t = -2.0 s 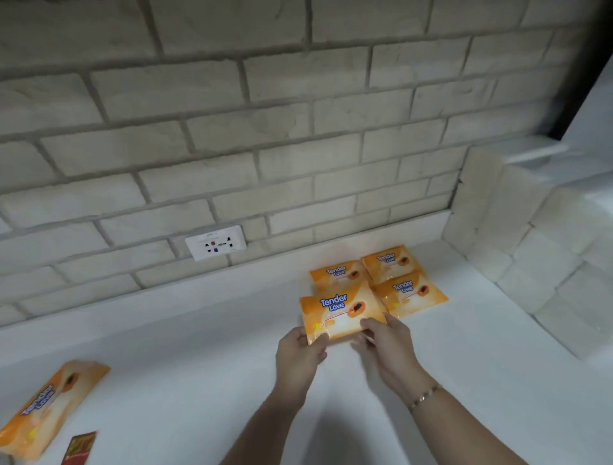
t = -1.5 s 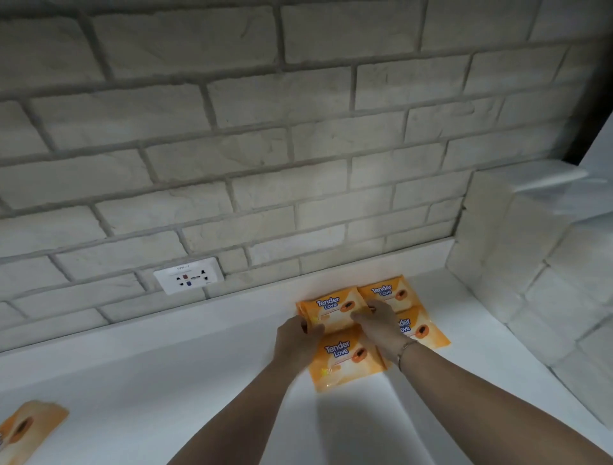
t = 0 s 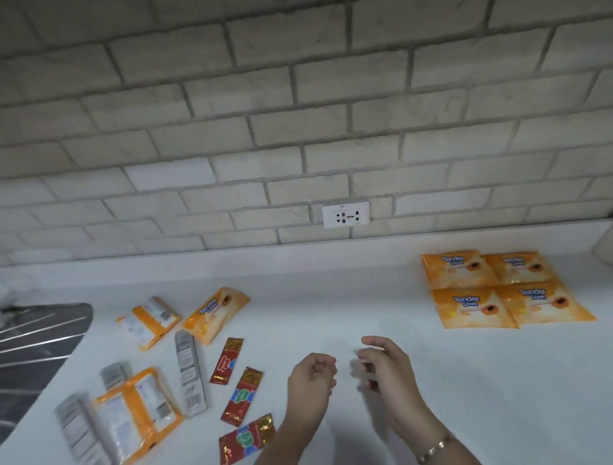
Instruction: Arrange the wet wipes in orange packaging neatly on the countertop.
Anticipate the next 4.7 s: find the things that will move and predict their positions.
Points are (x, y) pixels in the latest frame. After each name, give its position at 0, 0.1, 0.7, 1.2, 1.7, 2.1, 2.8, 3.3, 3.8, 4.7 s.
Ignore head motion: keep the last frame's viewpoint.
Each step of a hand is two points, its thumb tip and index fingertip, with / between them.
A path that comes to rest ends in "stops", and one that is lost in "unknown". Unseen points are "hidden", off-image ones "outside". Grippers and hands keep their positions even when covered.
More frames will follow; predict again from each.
orange Tender Love wet wipes pack: (216, 314) (216, 314) (223, 306) (259, 302) (408, 365) (481, 358) (537, 272) (518, 264) stops
left hand: (319, 372)/(331, 368) (291, 367)/(301, 362) (232, 319)/(204, 305) (269, 324)/(249, 303) (416, 404)/(377, 332) (463, 374)/(438, 355) (513, 281)/(517, 283) (513, 287)/(504, 271) (500, 290)/(498, 288) (259, 354)/(269, 357)
right hand: (357, 362)/(355, 348) (341, 367)/(338, 352) (335, 393)/(330, 385) (359, 381)/(356, 376) (409, 370)/(413, 361) (513, 356)/(524, 355) (578, 286)/(571, 280) (557, 273)/(546, 266) (569, 283)/(561, 269) (312, 356)/(305, 351)

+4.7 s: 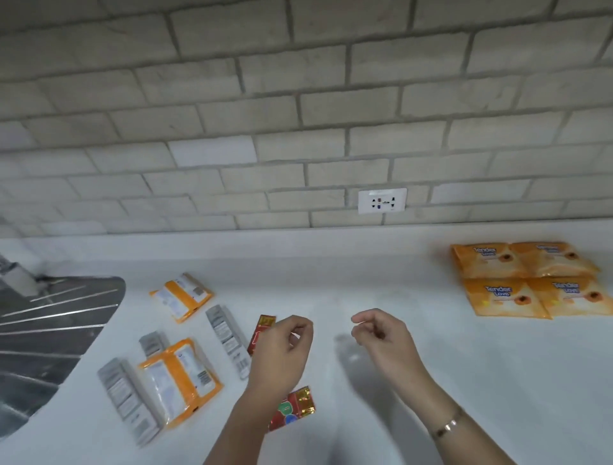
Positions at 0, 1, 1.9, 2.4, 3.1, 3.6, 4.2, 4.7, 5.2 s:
orange Tender Love wet wipes pack: (180, 381) (174, 379) (265, 320) (314, 323) (391, 312) (522, 317) (517, 290) (505, 289) (503, 291)
left hand: (307, 327)/(318, 330) (203, 408)/(204, 349) (303, 363)/(276, 295) (321, 350)/(320, 329) (371, 317)/(377, 317) (482, 335)/(492, 327) (512, 312)/(480, 291) (504, 314)/(483, 293) (500, 317)/(484, 290)
right hand: (357, 331)/(352, 326) (265, 361)/(255, 361) (281, 346)/(270, 344) (336, 320)/(338, 304) (406, 322)/(401, 308) (542, 322)/(537, 335) (535, 309)/(550, 299) (520, 310)/(521, 300) (523, 322)/(532, 302)

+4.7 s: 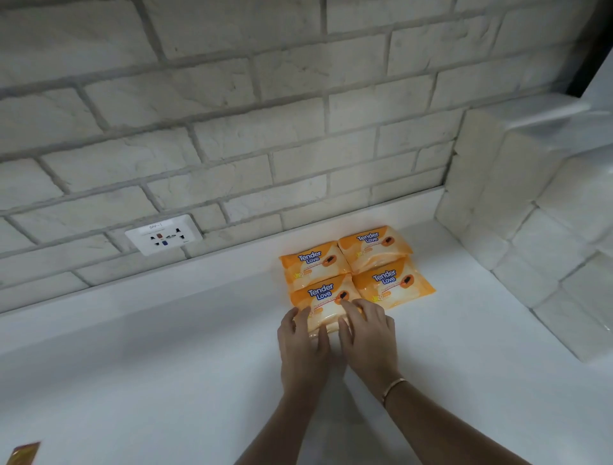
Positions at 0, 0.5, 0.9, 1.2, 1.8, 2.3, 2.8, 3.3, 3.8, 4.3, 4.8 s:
orange Tender Love wet wipes pack: outside outside outside outside outside outside outside outside (43, 432) (66, 432) (206, 387)
left hand: (327, 331)/(308, 311) (322, 338)/(305, 310) (271, 353)/(264, 328) (166, 366)/(162, 351) outside outside outside outside outside outside/(7, 446) (155, 459)/(189, 416)
right hand: (343, 321)/(346, 306) (347, 333)/(353, 307) (282, 361)/(306, 329) (199, 365)/(210, 341) (43, 412)/(25, 399) (27, 443)/outside (37, 450)/(25, 439) (26, 446)/(20, 446) outside outside/(73, 434) (203, 411)/(213, 372)

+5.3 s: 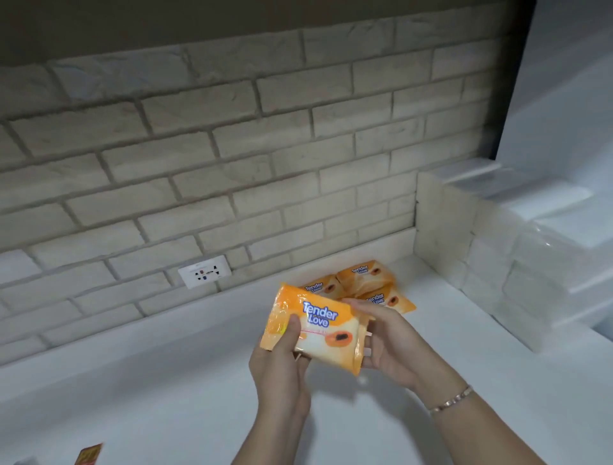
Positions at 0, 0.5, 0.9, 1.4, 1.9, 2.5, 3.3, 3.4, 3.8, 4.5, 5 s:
orange Tender Love wet wipes pack: (316, 327) (373, 313) (395, 331) (380, 298) stops
left hand: (300, 320)/(298, 318) (355, 319)/(353, 324) (375, 348)/(374, 352) (365, 306)/(357, 304) (368, 321)/(357, 311) (363, 321)/(342, 311) (322, 310)/(299, 300) (321, 312)/(300, 302) (323, 306)/(301, 303) (303, 384)/(292, 376) (274, 414)/(269, 400)
right hand: (347, 310)/(338, 307) (395, 320)/(400, 301) (417, 330)/(413, 316) (399, 300)/(398, 289) (389, 308)/(392, 301) (384, 312)/(388, 297) (382, 309)/(387, 292) (382, 310)/(387, 293) (387, 306)/(394, 287) (356, 367)/(361, 343) (333, 362)/(342, 339)

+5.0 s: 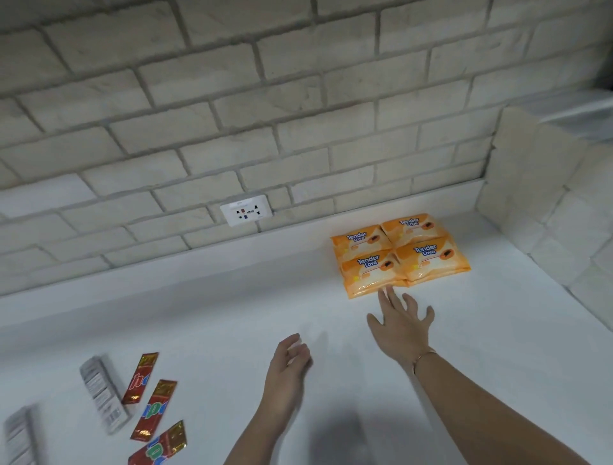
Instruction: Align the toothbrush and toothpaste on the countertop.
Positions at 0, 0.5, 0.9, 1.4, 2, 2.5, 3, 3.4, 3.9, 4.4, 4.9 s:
packaged green toothbrush: (103, 394) (103, 394) (103, 394) (100, 385) (95, 382) (137, 358) (229, 318) (254, 298) (262, 275) (265, 265) (263, 264)
left hand: (310, 354)/(305, 339) (237, 378)/(245, 371) (163, 392)/(168, 386) (136, 405)/(117, 385) (95, 412)/(84, 390) (124, 390)/(125, 369) (209, 328)/(212, 326) (235, 322)/(236, 301) (247, 295)/(244, 271) (249, 287)/(237, 265) (241, 294)/(232, 270)
right hand: (372, 313)/(382, 291) (307, 379)/(315, 366) (218, 393)/(223, 379) (133, 388)/(142, 376) (144, 386)/(152, 376) (166, 366)/(172, 341) (226, 333)/(231, 317) (251, 323)/(257, 303) (262, 292)/(271, 274) (263, 286)/(275, 265) (267, 297)/(278, 283)

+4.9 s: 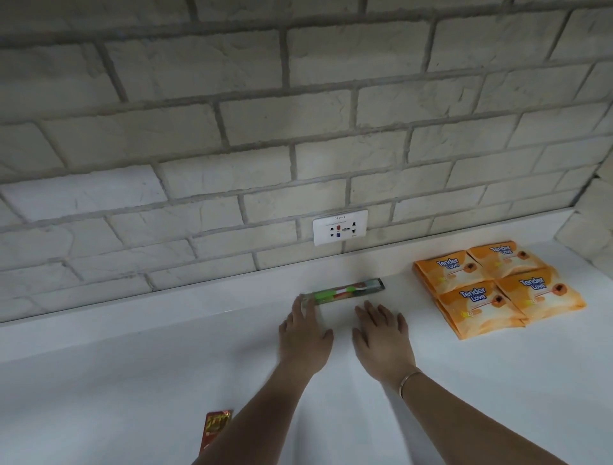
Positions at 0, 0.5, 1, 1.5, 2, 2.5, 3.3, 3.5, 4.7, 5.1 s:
packaged yellow toothbrush: outside outside outside outside outside outside (349, 442) (350, 411) (356, 351) (353, 312)
left hand: (328, 330)/(310, 299) (290, 407)/(294, 395) outside outside outside (270, 462)/(286, 452) (342, 434)/(334, 421) (330, 423)/(335, 407) (338, 385)/(328, 363) (337, 346)/(325, 327)
right hand: (358, 334)/(360, 315) (347, 411)/(338, 401) (357, 460)/(346, 448) (358, 462)/(346, 452) (356, 462)/(345, 452) (350, 456)/(340, 442) (362, 437)/(353, 407) (361, 427)/(355, 392) (382, 356)/(378, 334) (376, 324)/(382, 306)

